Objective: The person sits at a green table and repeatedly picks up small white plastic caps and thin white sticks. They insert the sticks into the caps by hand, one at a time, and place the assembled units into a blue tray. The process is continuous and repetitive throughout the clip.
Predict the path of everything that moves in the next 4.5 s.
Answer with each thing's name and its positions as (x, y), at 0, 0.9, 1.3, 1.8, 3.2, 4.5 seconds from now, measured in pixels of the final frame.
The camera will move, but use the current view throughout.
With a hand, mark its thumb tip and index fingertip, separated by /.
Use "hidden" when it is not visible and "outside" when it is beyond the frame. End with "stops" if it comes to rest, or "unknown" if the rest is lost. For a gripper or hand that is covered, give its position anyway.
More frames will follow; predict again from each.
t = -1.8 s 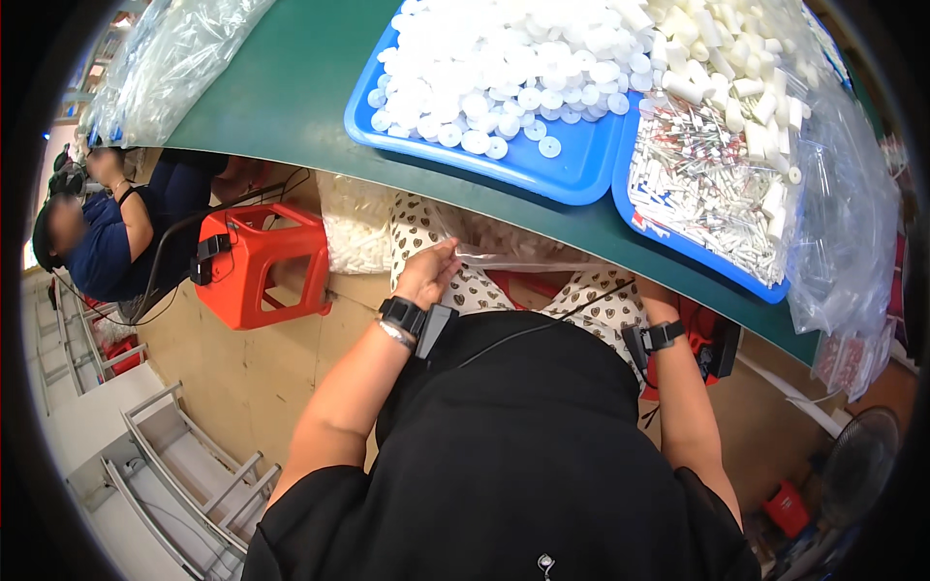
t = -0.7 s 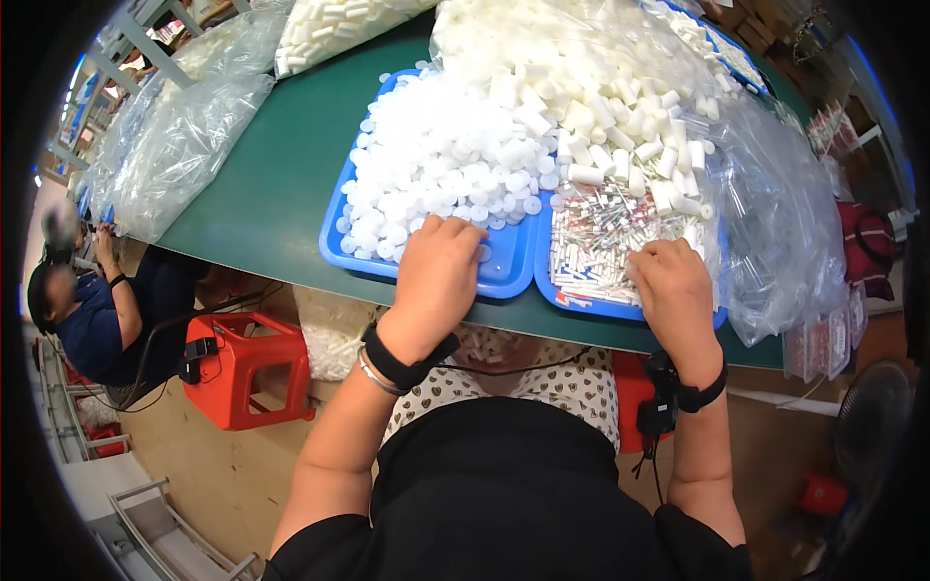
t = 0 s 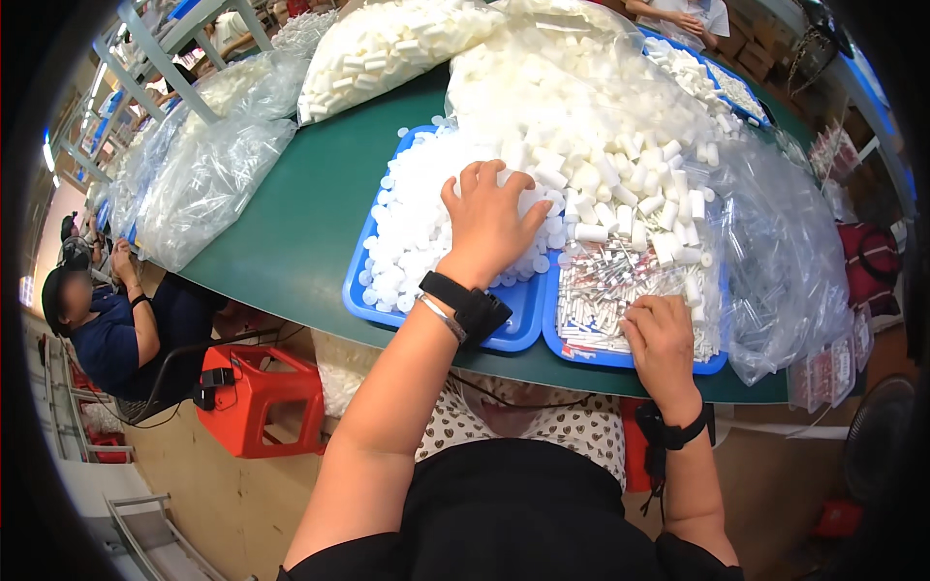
translucent white round cap: hidden hidden hidden hidden (537, 362) (558, 371)
thin white wired stick: hidden hidden (650, 318) (634, 321) (571, 375) (568, 375)
left hand: (539, 209)/(527, 183) (535, 301)/(526, 261) (528, 285)/(533, 255) (569, 270)/(566, 242) (513, 341)/(547, 359) (545, 364)/(563, 368)
right hand: (629, 324)/(634, 318) (636, 323)/(642, 314) (642, 322)/(653, 308) (628, 329)/(635, 312) (576, 382)/(579, 375) (572, 385)/(576, 387)

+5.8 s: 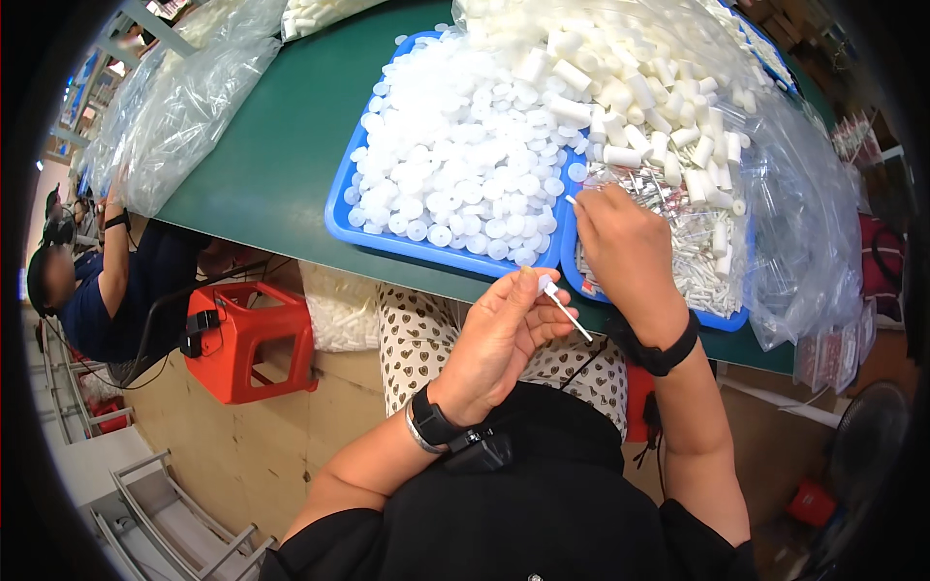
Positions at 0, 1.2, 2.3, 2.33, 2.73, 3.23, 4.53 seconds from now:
translucent white round cap: (545, 282) (571, 297) (574, 315) (574, 313) (577, 306) (567, 313) (537, 323)
thin white wired stick: (567, 311) (582, 308) (590, 347) (590, 345) (599, 332) (602, 357) (593, 316)
white foam cylinder: hidden hidden (599, 321) (599, 321) (587, 327) (584, 332) (560, 320)
left hand: (521, 269)/(556, 275) (564, 298)/(579, 287) (569, 313)/(588, 305) (567, 312)/(587, 305) (566, 303)/(583, 293) (578, 329)/(585, 295) (567, 327)/(573, 310)
right hand: (586, 209)/(595, 215) (592, 316)/(582, 299) (606, 331)/(600, 312) (605, 332)/(601, 312) (590, 334)/(597, 317) (610, 320)/(603, 324) (589, 340)/(599, 310)

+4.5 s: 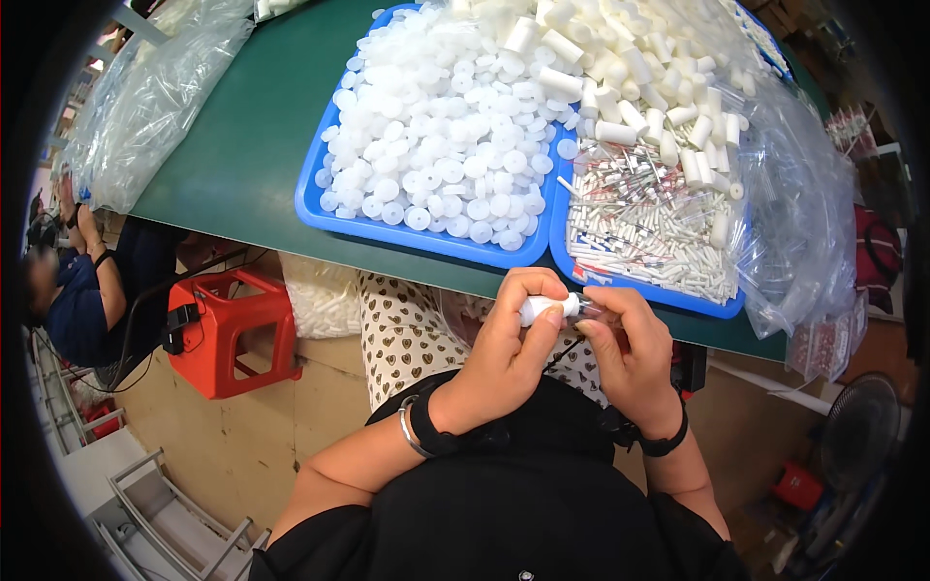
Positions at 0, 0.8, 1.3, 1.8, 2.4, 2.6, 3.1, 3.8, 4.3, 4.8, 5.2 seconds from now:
translucent white round cap: (525, 311) (535, 315) (531, 310) (528, 302) (525, 308) (529, 308) (528, 308) (517, 309) (510, 309) (509, 318) (500, 338)
white foam cylinder: (549, 308) (562, 319) (552, 317) (544, 315) (538, 322) (543, 328) (545, 321) (536, 322) (534, 320) (527, 330) (521, 347)
clear plastic tube: (597, 311) (572, 322) (561, 322) (552, 320) (544, 331) (549, 336) (554, 328) (549, 333) (549, 329) (536, 338) (537, 354)
left hand: (557, 315)/(563, 297) (534, 290)/(580, 264) (521, 280)/(572, 265) (509, 276)/(572, 269) (504, 283)/(551, 267) (510, 291)/(557, 265) (516, 290)/(561, 295) (502, 277)/(555, 277) (504, 287)/(550, 279) (504, 298)/(551, 278) (465, 276)/(514, 260)
right hand: (581, 328)/(592, 296) (552, 332)/(563, 301) (536, 328)/(549, 304) (534, 321)/(548, 304) (553, 311)/(527, 327) (558, 298)/(524, 335) (549, 313)/(523, 335) (524, 334)/(527, 314) (528, 342)/(534, 306) (525, 341)/(532, 317) (521, 360)/(528, 334)

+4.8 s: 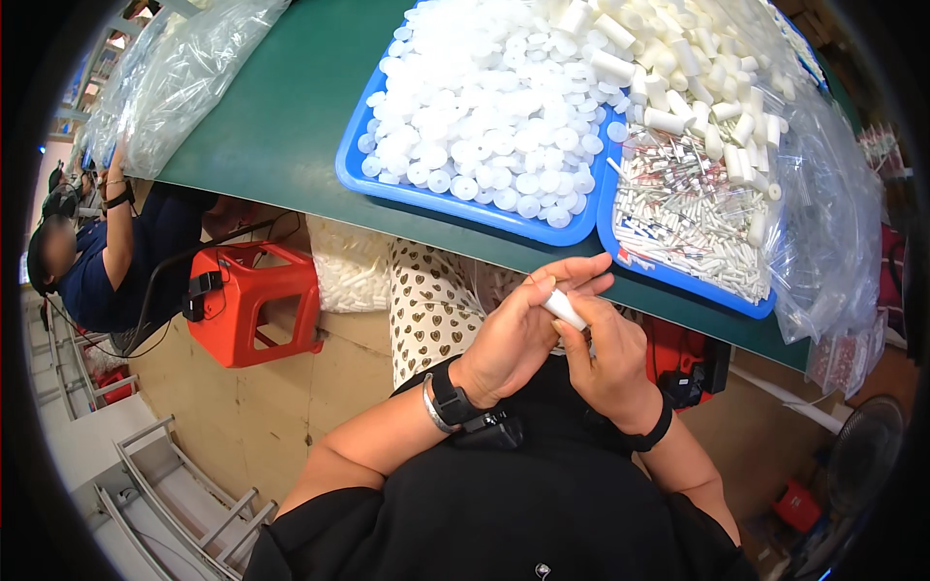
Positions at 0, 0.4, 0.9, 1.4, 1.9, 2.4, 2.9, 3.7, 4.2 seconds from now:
translucent white round cap: (549, 298) (537, 318) hidden hidden hidden hidden hidden hidden hidden
white foam cylinder: (567, 311) (558, 328) hidden hidden hidden hidden hidden hidden hidden
translucent white round cap: hidden hidden hidden (561, 176) (608, 271) (598, 266) (604, 275) (581, 254) (570, 245)
thin white wired stick: hidden hidden hidden (706, 236) (671, 274) (668, 285) (633, 289) (602, 277) (603, 261)
left hand: (547, 276)/(594, 260) (510, 249)/(559, 239) (566, 210)/(580, 176) (566, 187)/(564, 171) (587, 261)/(608, 258) (578, 258)/(595, 247) (592, 270)/(605, 253) (563, 249)/(587, 242) (553, 242)/(575, 225)
right hand: (563, 322)/(573, 298) (556, 342)/(566, 316) (663, 268)/(670, 252) (703, 244)/(703, 234) (663, 278)/(656, 266) (654, 289)/(653, 277) (628, 297)/(632, 284) (619, 248)/(619, 241) (626, 206)/(632, 204)

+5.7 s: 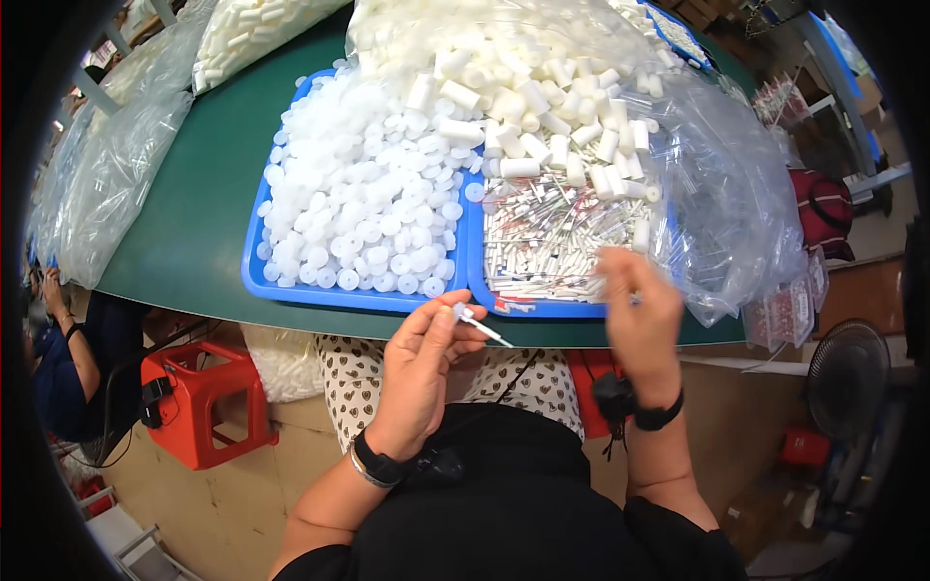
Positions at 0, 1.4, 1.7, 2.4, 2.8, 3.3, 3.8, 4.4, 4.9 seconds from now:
translucent white round cap: (461, 312) (500, 351) (498, 357) (502, 355) (479, 355) (455, 339) (475, 368) (476, 354) (484, 372)
thin white wired stick: (485, 330) (507, 381) (501, 388) (516, 383) (526, 380) (514, 342) hidden hidden hidden
white foam cylinder: hidden (526, 343) (518, 356) (519, 372) (500, 364) (485, 342) (496, 368) (494, 354) (499, 370)
clear plastic tube: hidden hidden hidden hidden hidden (524, 348) (509, 370) (504, 356) (506, 371)
left hand: (447, 311)/(468, 295) (489, 352)/(505, 340) (489, 353)/(507, 348) (512, 369)/(516, 334) (502, 348)/(515, 341) (479, 325)/(497, 326) (523, 387)/(527, 325) (516, 361)/(508, 300) (524, 380)/(525, 323)
right hand: (608, 269)/(606, 262) (541, 334)/(515, 331) (524, 351)/(516, 344) (564, 334)/(565, 321) (664, 248)/(688, 232) (523, 366)/(524, 333) (506, 376)/(499, 355) (495, 364)/(489, 342) (501, 374)/(495, 359)

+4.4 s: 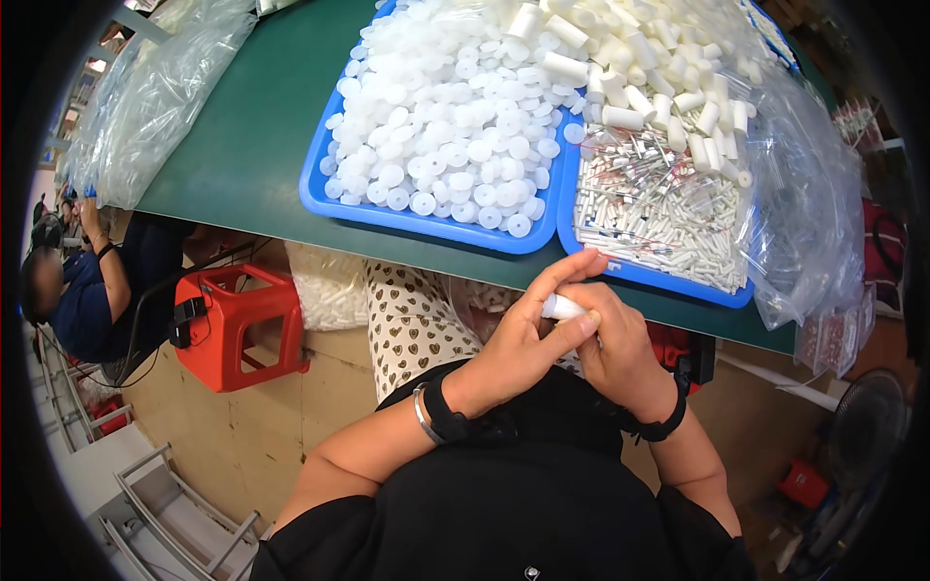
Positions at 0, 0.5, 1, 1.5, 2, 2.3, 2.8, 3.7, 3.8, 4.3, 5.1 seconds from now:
translucent white round cap: (549, 306) (554, 327) (543, 306) (534, 296) (533, 290) (532, 292) (530, 312) hidden hidden hidden hidden
white foam cylinder: (568, 309) (570, 328) (565, 308) (555, 300) (551, 300) (550, 305) (537, 330) hidden hidden hidden hidden
clear plastic tube: (578, 314) (577, 331) (575, 311) (567, 302) (560, 306) (558, 312) (542, 338) hidden hidden hidden hidden
thin white wired stick: hidden hidden hidden hidden hidden hidden hidden hidden hidden (647, 266) (626, 282)
left hand: (592, 321)/(591, 254) (596, 343)/(604, 282) (538, 282)/(580, 260) (534, 275)/(569, 256) (514, 266)/(573, 256) (512, 279)/(563, 260) (515, 283)/(563, 279) (507, 220)/(517, 187) (501, 210)/(508, 177) (553, 264)/(581, 254) (554, 275)/(568, 260)
right hand: (566, 320)/(566, 295) (571, 333)/(569, 315) (551, 320)/(563, 291) (542, 314)/(555, 277) (539, 312)/(550, 286) (534, 316)/(539, 292) (536, 311)/(516, 335) (630, 240)/(630, 231) (633, 239)/(633, 229) (640, 272)/(634, 257) (608, 287)/(612, 275)

